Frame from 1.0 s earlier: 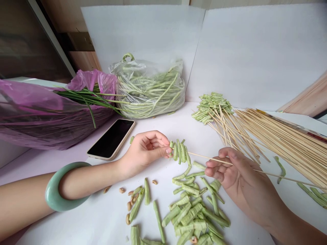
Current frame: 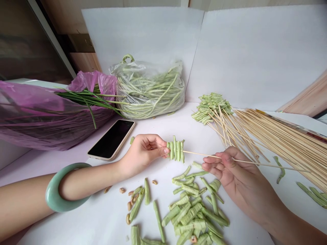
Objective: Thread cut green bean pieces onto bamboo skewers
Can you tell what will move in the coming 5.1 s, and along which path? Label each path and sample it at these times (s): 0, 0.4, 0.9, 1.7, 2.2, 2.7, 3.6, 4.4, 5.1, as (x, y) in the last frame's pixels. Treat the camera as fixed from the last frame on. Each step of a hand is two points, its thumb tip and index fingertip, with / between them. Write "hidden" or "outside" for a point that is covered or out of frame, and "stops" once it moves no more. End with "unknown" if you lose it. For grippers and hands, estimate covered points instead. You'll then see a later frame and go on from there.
bamboo skewer loaded with green beans: (235, 160) (235, 161) (234, 161) (233, 160) (232, 160) (234, 162) (225, 152) (210, 159) (213, 154)
short green bean piece: (169, 147) (168, 148) (168, 148) (168, 147) (167, 148) (167, 149) (159, 141) (149, 145) (157, 136)
left hand: (173, 151)/(169, 152) (175, 153)/(168, 152) (175, 152)/(168, 152) (177, 151)/(172, 158) (177, 155)/(172, 159) (176, 156)/(172, 159) (171, 146)/(169, 152) (175, 154)/(170, 151) (168, 141)/(163, 145)
right hand: (222, 151)/(222, 160) (221, 154)/(223, 163) (220, 154)/(223, 163) (221, 152)/(221, 161) (221, 153)/(222, 162) (222, 155)/(222, 165) (236, 149)/(231, 152) (219, 155)/(218, 163) (221, 151)/(223, 158)

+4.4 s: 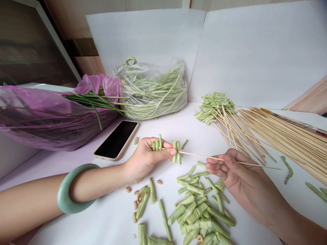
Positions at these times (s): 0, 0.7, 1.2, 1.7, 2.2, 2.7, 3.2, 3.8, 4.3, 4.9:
bamboo skewer loaded with green beans: (216, 159) (219, 154) (216, 156) (219, 152) (220, 154) (219, 151) (220, 153) (216, 154) (232, 147) (235, 146)
short green bean piece: (154, 146) (162, 137) (156, 143) (164, 134) (162, 135) (164, 134) (164, 137) (168, 141) (181, 131) (183, 131)
thin green bean piece: hidden (174, 157) (174, 157) (174, 157) (174, 157) (174, 157) (174, 157) (174, 157) (174, 157) (171, 142)
left hand: (181, 154)/(175, 151) (173, 141)/(168, 145) (178, 151)/(173, 151) (169, 135)/(170, 139) (171, 139)/(169, 145) (165, 132)/(165, 132) (166, 137)/(164, 137) (171, 143)/(170, 141) (175, 151)/(174, 148) (170, 145)/(174, 141)
right hand: (224, 155)/(224, 163) (226, 151)/(228, 158) (226, 152)/(224, 160) (228, 150)/(228, 154) (229, 151)/(229, 159) (225, 150)/(227, 153) (225, 153)/(227, 157) (223, 152)/(225, 159) (238, 143)/(239, 146) (243, 141)/(243, 145)

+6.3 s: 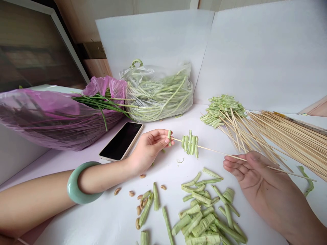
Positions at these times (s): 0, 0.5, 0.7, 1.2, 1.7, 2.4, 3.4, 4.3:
bamboo skewer loaded with green beans: (237, 158) (237, 158) (237, 157) (237, 158) (237, 160) (236, 159) (231, 145) (254, 125)
short green bean piece: (183, 142) (184, 143) (183, 142) (183, 143) (181, 143) (179, 145) (170, 133) hidden
thin green bean piece: (169, 137) (170, 137) (169, 138) (171, 139) (172, 139) (176, 142) (168, 129) hidden
left hand: (174, 139)/(173, 136) (174, 140)/(172, 136) (174, 139)/(172, 136) (175, 142)/(175, 137) (177, 144)/(177, 139) (181, 147)/(180, 140) (172, 134)/(170, 138) (173, 135)/(173, 136)
right hand: (245, 154)/(242, 159) (245, 155)/(244, 159) (246, 154)/(243, 158) (246, 156)/(244, 160) (243, 156)/(244, 162) (241, 155)/(240, 161) (256, 142)/(258, 143) (274, 139)/(268, 145)

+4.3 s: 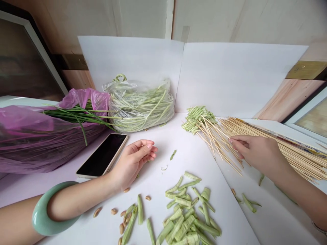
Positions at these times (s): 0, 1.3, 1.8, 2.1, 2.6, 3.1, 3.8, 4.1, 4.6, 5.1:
bamboo skewer: hidden hidden hidden hidden (277, 131) (268, 140) (246, 163) (247, 164) (236, 181) (235, 186)
curved green bean piece: hidden hidden hidden hidden hidden hidden (171, 187) (169, 179) (162, 164) (162, 161)
left hand: (154, 144)/(155, 145) (155, 146)/(155, 149) (156, 147)/(155, 151) (157, 147)/(156, 151) (157, 147)/(156, 151) (167, 170)/(173, 168) (167, 187)/(171, 191) (164, 179)/(176, 177) (165, 162)/(165, 157) (165, 164)/(167, 153)

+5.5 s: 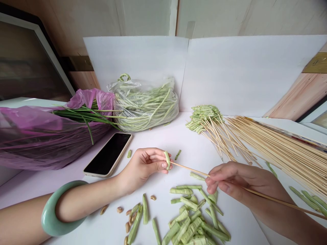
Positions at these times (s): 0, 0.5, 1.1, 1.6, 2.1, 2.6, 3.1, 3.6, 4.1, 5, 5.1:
bamboo skewer: (245, 189) (244, 189) (244, 196) (249, 206) (225, 217) (249, 193) (253, 196) (244, 191) stops
curved green bean piece: (168, 161) (167, 160) (165, 162) (168, 170) (174, 192) (193, 166) (191, 167) (190, 169) stops
wide pale green bean piece: hidden hidden hidden hidden hidden (178, 192) (179, 185) (164, 156) (167, 158) stops
left hand: (171, 165)/(171, 161) (172, 164)/(169, 163) (171, 168)/(167, 166) (172, 176)/(169, 173) (177, 202)/(174, 188) (181, 204)/(185, 198) (170, 189)/(185, 185) (165, 158)/(167, 160) (168, 158)/(172, 160) stops
right hand: (216, 183)/(211, 184) (221, 187)/(211, 183) (211, 187)/(212, 192) (212, 195)/(211, 198) (199, 211)/(199, 215) (214, 181)/(214, 182) (214, 180)/(212, 184) (210, 179)/(206, 182) (208, 180)/(205, 182) (209, 180)/(207, 183) (210, 181)/(208, 184)

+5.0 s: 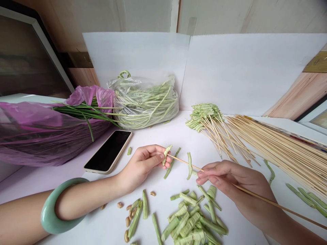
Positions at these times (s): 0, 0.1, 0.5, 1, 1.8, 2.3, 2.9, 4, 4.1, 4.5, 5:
bamboo skewer: (243, 189) (243, 189) (243, 189) (232, 204) (245, 187) (240, 188) (239, 189) (238, 194) (237, 192) (237, 192) (236, 197)
curved green bean piece: (190, 165) (190, 166) (189, 169) (180, 184) (195, 165) (191, 166) (189, 166) (190, 170) (191, 168) (191, 170) (189, 173)
wide pale green bean piece: (167, 154) (167, 155) (170, 160) (175, 180) (190, 162) (187, 164) (186, 164) (186, 166) (187, 165) (187, 166) (186, 170)
slender green bean piece: hidden hidden hidden hidden (179, 186) (164, 153) (167, 153) (167, 155) (166, 153) (166, 153) (165, 158)
left hand: (169, 155)/(171, 157) (169, 156)/(172, 156) (172, 163)/(175, 162) (178, 188)/(179, 186) (172, 186)/(183, 184) (166, 154)/(167, 156) (170, 159)/(169, 159) (173, 166)/(169, 160) (172, 162)/(168, 157) (171, 163)/(168, 158) (171, 166)/(166, 163)
right hand: (208, 176)/(207, 179) (209, 177)/(207, 181) (209, 180)/(208, 183) (203, 198)/(202, 200) (215, 178)/(215, 179) (212, 180)/(209, 182) (208, 180)/(206, 180) (211, 188)/(210, 191) (212, 185)/(211, 188) (210, 185)/(209, 188) (209, 189)/(207, 189)

